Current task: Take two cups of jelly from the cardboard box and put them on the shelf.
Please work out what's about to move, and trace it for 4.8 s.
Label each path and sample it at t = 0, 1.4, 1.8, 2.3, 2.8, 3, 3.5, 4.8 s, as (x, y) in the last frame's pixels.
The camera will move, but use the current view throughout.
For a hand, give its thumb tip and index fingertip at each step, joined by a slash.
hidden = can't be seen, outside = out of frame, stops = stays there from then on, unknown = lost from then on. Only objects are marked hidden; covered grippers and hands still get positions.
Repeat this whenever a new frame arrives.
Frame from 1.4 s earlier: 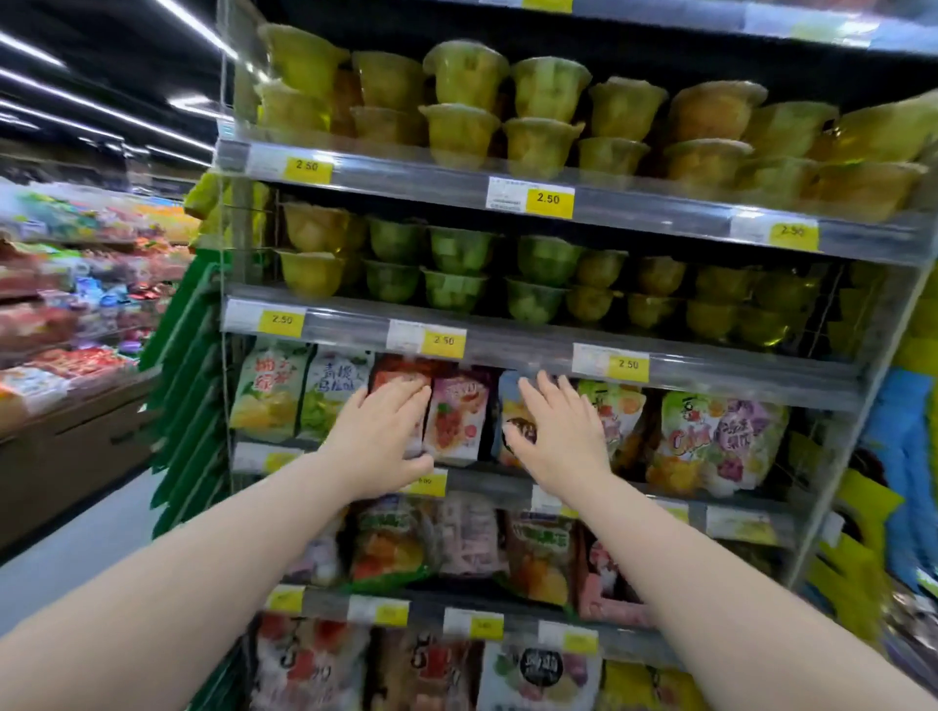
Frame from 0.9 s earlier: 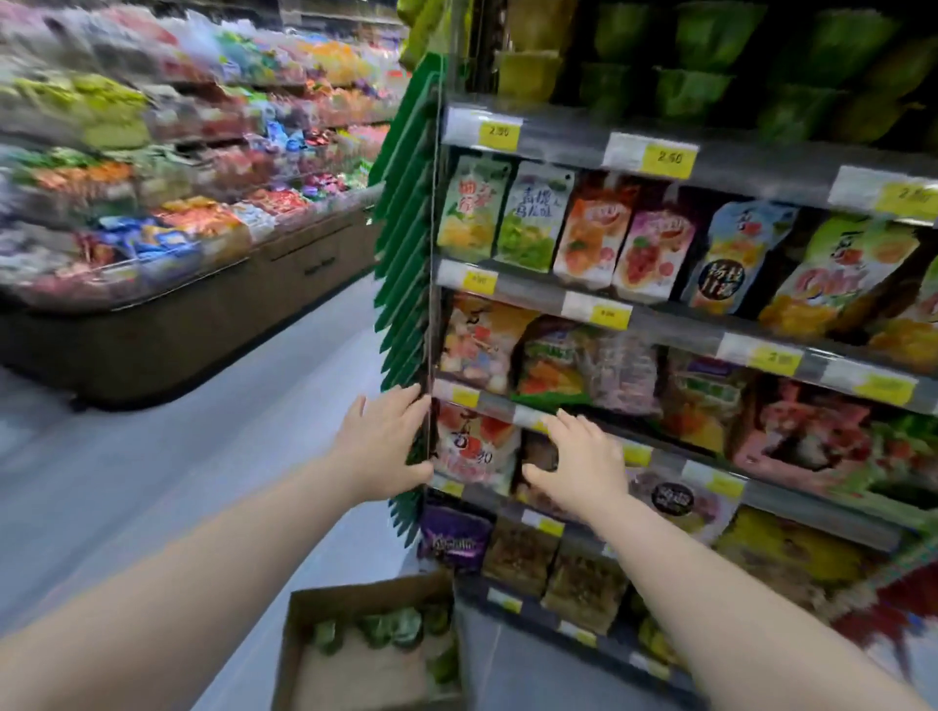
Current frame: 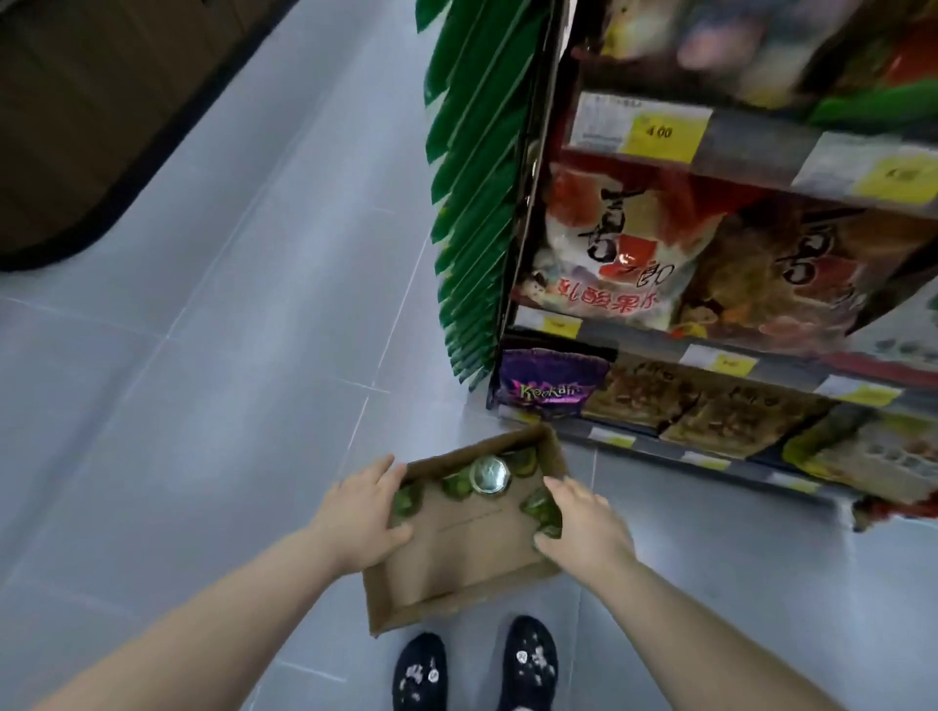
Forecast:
green jelly cup: (457, 482) (442, 497) (439, 501) (451, 494) outside hidden hidden hidden
green jelly cup: (490, 475) (484, 476) (475, 477) (512, 503) (936, 378) hidden hidden hidden
left hand: (420, 522)/(406, 454) (455, 493)/(423, 492) (452, 496)/(416, 487) (470, 502)/(432, 467) outside unknown
right hand: (532, 527)/(545, 466) (478, 499)/(498, 457) (470, 499)/(488, 453) (498, 531)/(528, 478) (870, 425)/outside unknown

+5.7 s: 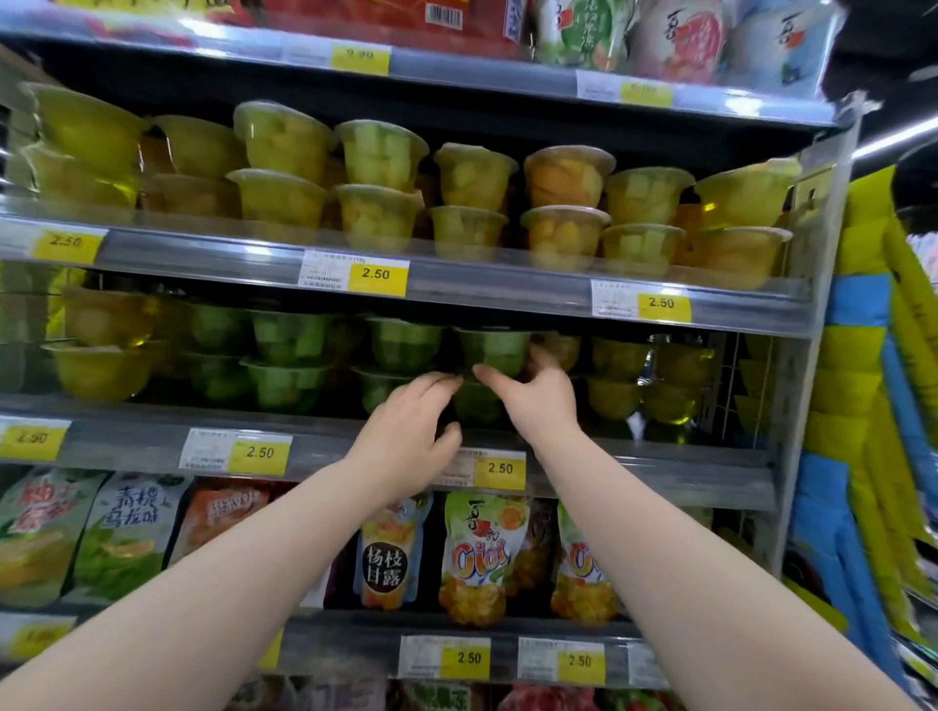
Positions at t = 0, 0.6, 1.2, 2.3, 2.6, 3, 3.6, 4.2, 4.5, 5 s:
left hand: (456, 416)/(460, 367) (469, 431)/(475, 380) (464, 478)/(458, 415) outside outside outside outside outside outside outside
right hand: (476, 361)/(504, 344) (499, 417)/(503, 380) (500, 453)/(507, 412) outside outside outside outside outside outside outside

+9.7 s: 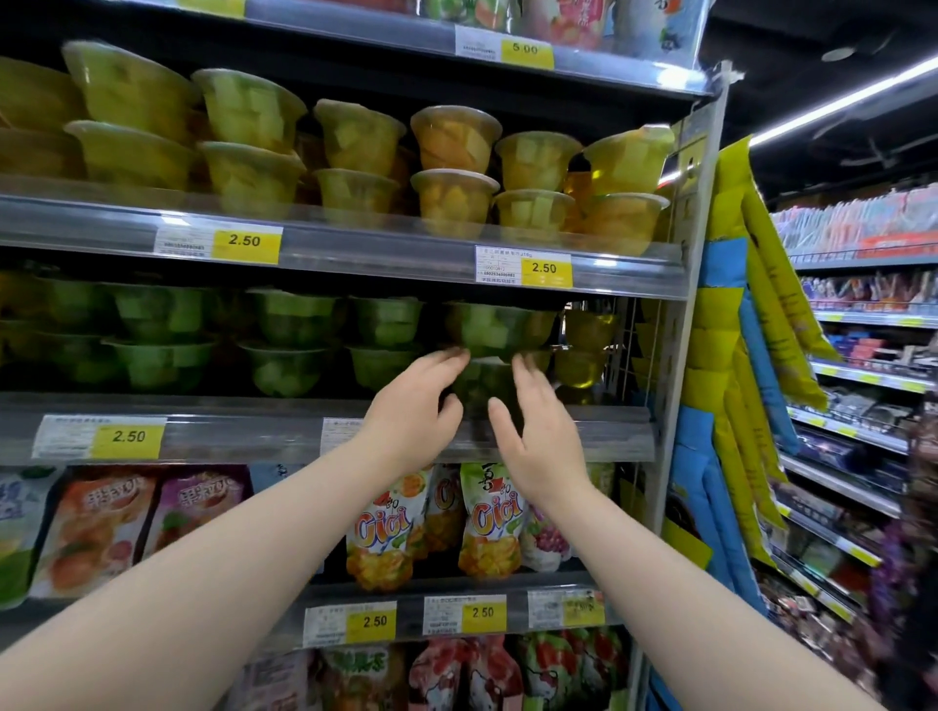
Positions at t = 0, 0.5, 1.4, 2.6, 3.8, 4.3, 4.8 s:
left hand: (454, 391)/(465, 342) (455, 455)/(448, 395) outside outside outside outside outside
right hand: (494, 395)/(516, 351) (493, 462)/(512, 409) outside outside outside outside outside

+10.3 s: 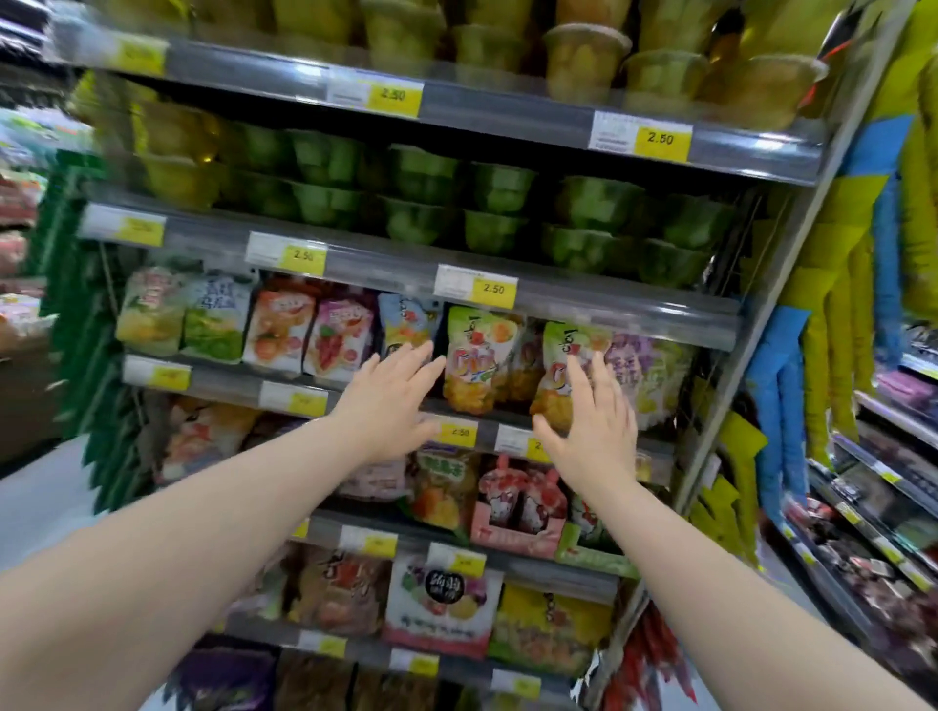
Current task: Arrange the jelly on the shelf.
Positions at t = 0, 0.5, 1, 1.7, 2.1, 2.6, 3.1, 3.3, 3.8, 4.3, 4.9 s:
green jelly cup: (492, 233) (492, 233) (492, 233) (492, 233) (492, 233) (492, 233) (492, 233) (492, 233) (492, 233) (470, 226) (471, 216)
left hand: (441, 413)/(446, 349) (264, 394)/(273, 319) (224, 273)/(215, 208) (167, 204)/(182, 187) (157, 184)/(177, 189) (280, 204)/(302, 188) (295, 199)/(325, 184) (311, 201)/(344, 191) (378, 222)/(403, 195) (406, 227)/(433, 215) (475, 252)/(500, 234)
right hand: (538, 409)/(573, 351) (378, 407)/(413, 340) (276, 274)/(298, 213) (182, 189)/(203, 165) (192, 182)/(200, 169) (312, 223)/(333, 203) (317, 204)/(345, 198) (349, 207)/(360, 199) (406, 237)/(426, 224) (463, 233)/(483, 216) (535, 249)/(553, 227)

